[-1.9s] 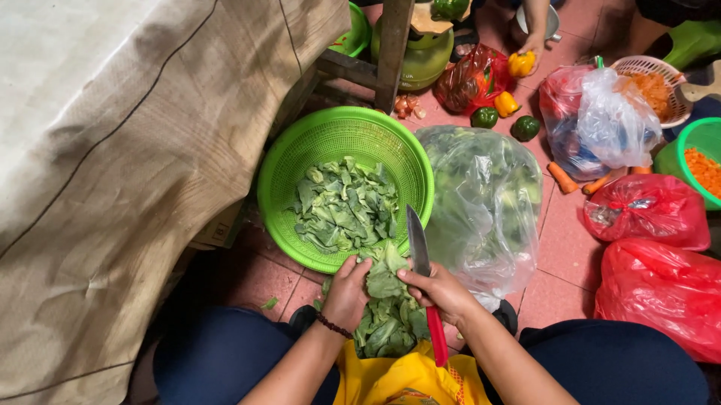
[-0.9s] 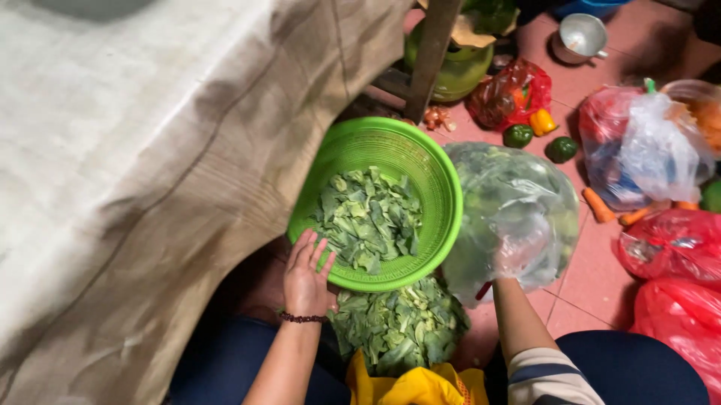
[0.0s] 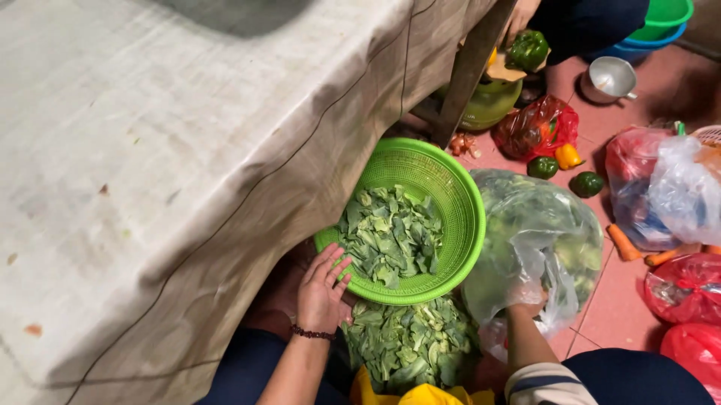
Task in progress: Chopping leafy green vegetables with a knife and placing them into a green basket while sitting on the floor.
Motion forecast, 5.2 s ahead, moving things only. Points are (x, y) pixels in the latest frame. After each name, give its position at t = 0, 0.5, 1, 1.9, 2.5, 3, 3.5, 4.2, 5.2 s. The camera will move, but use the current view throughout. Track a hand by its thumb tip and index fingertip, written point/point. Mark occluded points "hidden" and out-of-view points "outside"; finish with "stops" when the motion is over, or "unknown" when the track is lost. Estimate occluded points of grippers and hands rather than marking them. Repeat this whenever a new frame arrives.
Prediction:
red-handled knife: (531, 300) (566, 293) (510, 342) (410, 363) (402, 354) (430, 342) (451, 351) (450, 351) (464, 362)
leafy green sprig: hidden (533, 321) (461, 358) (405, 355) (399, 358) (398, 342) (413, 347) (411, 346) (428, 375)
left hand: (328, 261)/(335, 246) (362, 290)/(375, 279) (464, 403)/(463, 333) (412, 363)/(401, 344) (403, 380)/(388, 377) (410, 350)/(400, 318) (426, 374)/(414, 310) (413, 354)/(407, 329) (406, 346)/(417, 345)
right hand: (517, 270)/(528, 272) (544, 312)/(554, 307) (468, 352)/(489, 329) (416, 365)/(413, 338) (406, 358)/(415, 356) (425, 338)/(435, 325) (423, 350)/(420, 330) (429, 340)/(426, 346) (434, 373)/(433, 360)

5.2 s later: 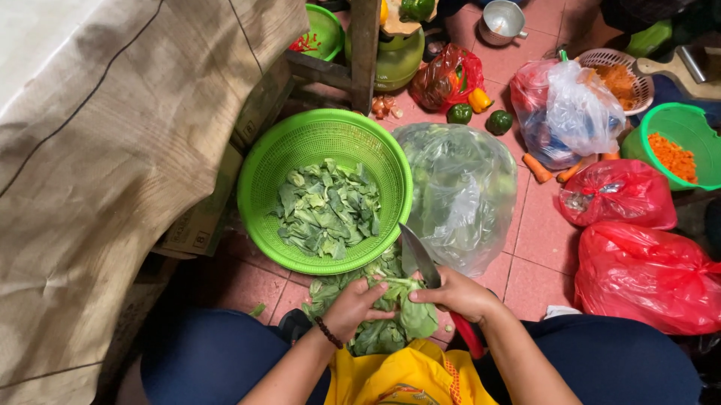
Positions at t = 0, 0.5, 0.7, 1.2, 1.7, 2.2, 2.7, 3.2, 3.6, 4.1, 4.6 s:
red-handled knife: (436, 283) (451, 273) (426, 278) (434, 272) (420, 269) (446, 286) (450, 253) (495, 257) (491, 258) (478, 257) (445, 270)
leafy green sprig: (408, 304) (426, 296) (396, 281) (386, 298) (389, 293) (376, 288) hidden hidden hidden hidden hidden
leafy green sprig: hidden hidden hidden hidden hidden hidden hidden hidden (437, 254) (429, 267) (404, 282)
left hand: (384, 284)/(394, 282) (397, 314)/(388, 272) (396, 287)/(393, 259) (380, 277)/(402, 272) (384, 272)/(396, 272) (362, 259)/(376, 259) (394, 264)/(411, 256) (432, 240)/(436, 234) (436, 261)/(442, 246) (423, 270)/(424, 270) (394, 282)/(397, 272)
right hand: (411, 298)/(410, 290) (423, 289)/(420, 271) (411, 268)/(405, 282) (404, 287)/(405, 266) (395, 290)/(402, 265) (428, 315)/(430, 304) (452, 264)/(448, 229) (496, 260)/(493, 239) (496, 274)/(492, 248) (485, 263)/(481, 245) (423, 286)/(418, 276)

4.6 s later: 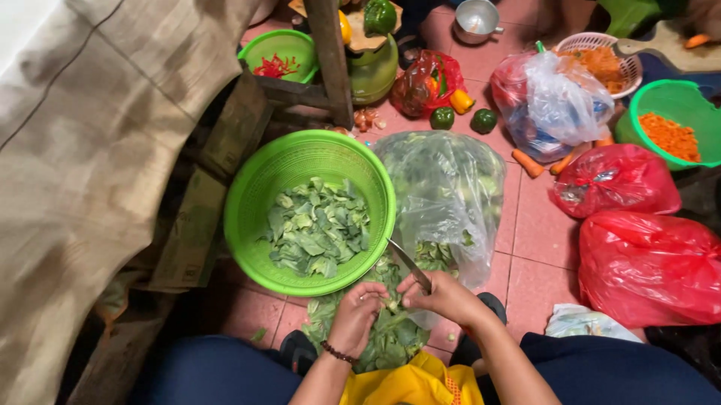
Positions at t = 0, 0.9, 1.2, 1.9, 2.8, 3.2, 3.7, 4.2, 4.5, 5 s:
red-handled knife: (428, 286) (399, 289) (373, 303) (391, 294) (412, 298) (412, 302) (435, 277) (432, 279) (404, 295) (390, 280)
leafy green sprig: (389, 301) (373, 307) (365, 305) (381, 307) (378, 299) (377, 295) (301, 268) hidden hidden hidden
leafy green sprig: hidden hidden hidden hidden hidden hidden hidden (370, 307) (383, 302) (378, 293)
left hand: (380, 301)/(382, 291) (376, 313)/(377, 291) (377, 312)/(367, 297) (384, 315)/(384, 307) (355, 296)/(371, 273) (379, 307)/(368, 277) (320, 268)/(277, 258) (369, 309)/(376, 304) (377, 305)/(377, 299) (379, 297)/(372, 287)
right hand: (406, 305)/(403, 293) (389, 291)/(390, 312) (374, 305)/(365, 292) (385, 285)/(394, 298) (388, 296)/(388, 282) (390, 298)/(386, 287) (412, 267)/(405, 266) (413, 277)/(408, 276) (389, 312)/(388, 293) (395, 276)/(393, 288)

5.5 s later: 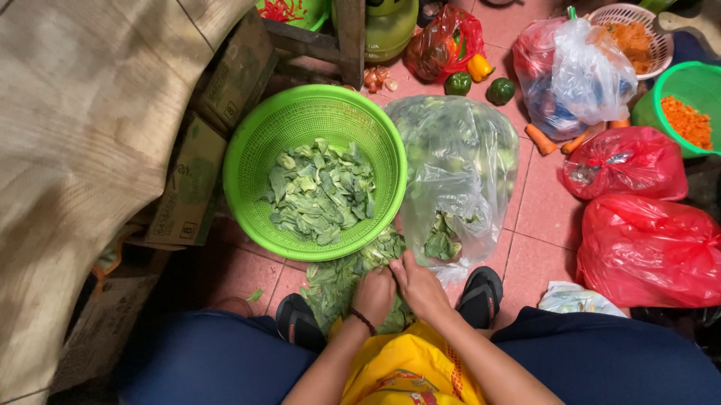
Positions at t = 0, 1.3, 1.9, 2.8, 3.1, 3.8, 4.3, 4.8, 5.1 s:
red-handled knife: (394, 266) (415, 280) (457, 250) (445, 267) (440, 283) (397, 278) (397, 268) (422, 276) (426, 276)
leafy green sprig: (384, 263) (365, 247) hidden hidden hidden hidden hidden hidden hidden
leafy green sprig: hidden hidden (448, 243) (415, 263) (404, 278) (387, 270) (393, 282) (389, 275) (393, 281)
left hand: (392, 276)/(391, 276) (353, 242)/(361, 236) (371, 255)/(376, 254) (387, 267)/(392, 257) (398, 293)/(401, 286) (395, 282)/(384, 267) (401, 288)/(388, 291) (398, 280)/(389, 266) (384, 273)/(386, 266)
right hand: (394, 263)/(404, 264) (400, 294)/(409, 294) (449, 259)/(449, 243) (422, 281)/(425, 262) (420, 277)/(415, 273) (401, 271)/(391, 259) (401, 270)/(399, 270) (405, 264)/(406, 262) (402, 267)/(401, 265)

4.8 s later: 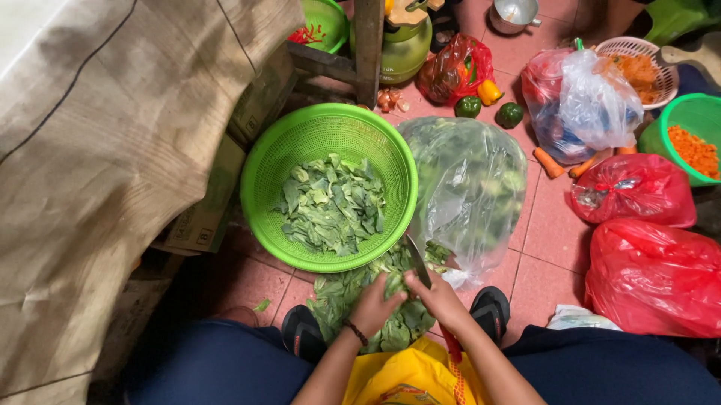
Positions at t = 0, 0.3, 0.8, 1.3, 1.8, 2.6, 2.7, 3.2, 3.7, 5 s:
red-handled knife: (428, 288) (433, 287) (435, 287) (449, 261) (461, 274) (456, 273) (454, 276) (464, 277) (482, 279) (535, 247)
leafy green sprig: (395, 286) (400, 292) (406, 301) hidden hidden hidden hidden hidden hidden hidden
left hand: (405, 291)/(396, 277) (390, 284)/(392, 277) (384, 298)/(389, 296) (363, 290)/(351, 298) (361, 296)/(350, 299) (375, 311)/(365, 305) (376, 314)/(368, 308) (381, 317)/(375, 311) (412, 292)/(421, 271) (435, 267)/(431, 267)
right hand: (412, 276)/(412, 273) (410, 278)/(408, 276) (413, 284)/(409, 283) (444, 262)/(444, 264) (442, 258)/(443, 246) (440, 263)/(447, 258) (439, 266)/(447, 258) (438, 278)/(446, 267) (457, 276)/(458, 288) (516, 243)/(516, 234)

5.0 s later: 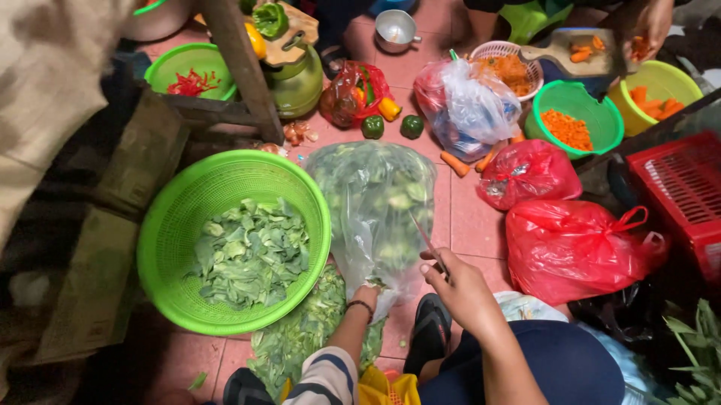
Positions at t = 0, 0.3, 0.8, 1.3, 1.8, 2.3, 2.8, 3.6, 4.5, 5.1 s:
red-handled knife: (443, 268) (425, 273) (326, 335) (325, 340) (353, 310) (369, 312) (372, 313) (387, 298) (435, 255) (429, 259)
leafy green sprig with pale stem: (374, 283) (365, 299) (322, 334) (324, 350) (338, 334) (337, 323) (348, 327) (293, 299) hidden hidden
left hand: (380, 288)/(377, 288) (370, 306)/(362, 303) (333, 339)/(325, 325) (338, 348)/(331, 339) (339, 334)/(345, 326) (330, 334)/(336, 313) (331, 345)/(324, 322) (289, 310)/(284, 292) (387, 289)/(389, 282) (387, 300)/(392, 296)
right hand: (423, 269)/(425, 257) (409, 268)/(408, 255) (336, 336)/(333, 319) (329, 340)/(334, 328) (353, 296)/(356, 314) (345, 322)/(350, 315) (351, 328)/(352, 325) (366, 310)/(367, 290) (411, 250)/(413, 237) (404, 254)/(406, 242)

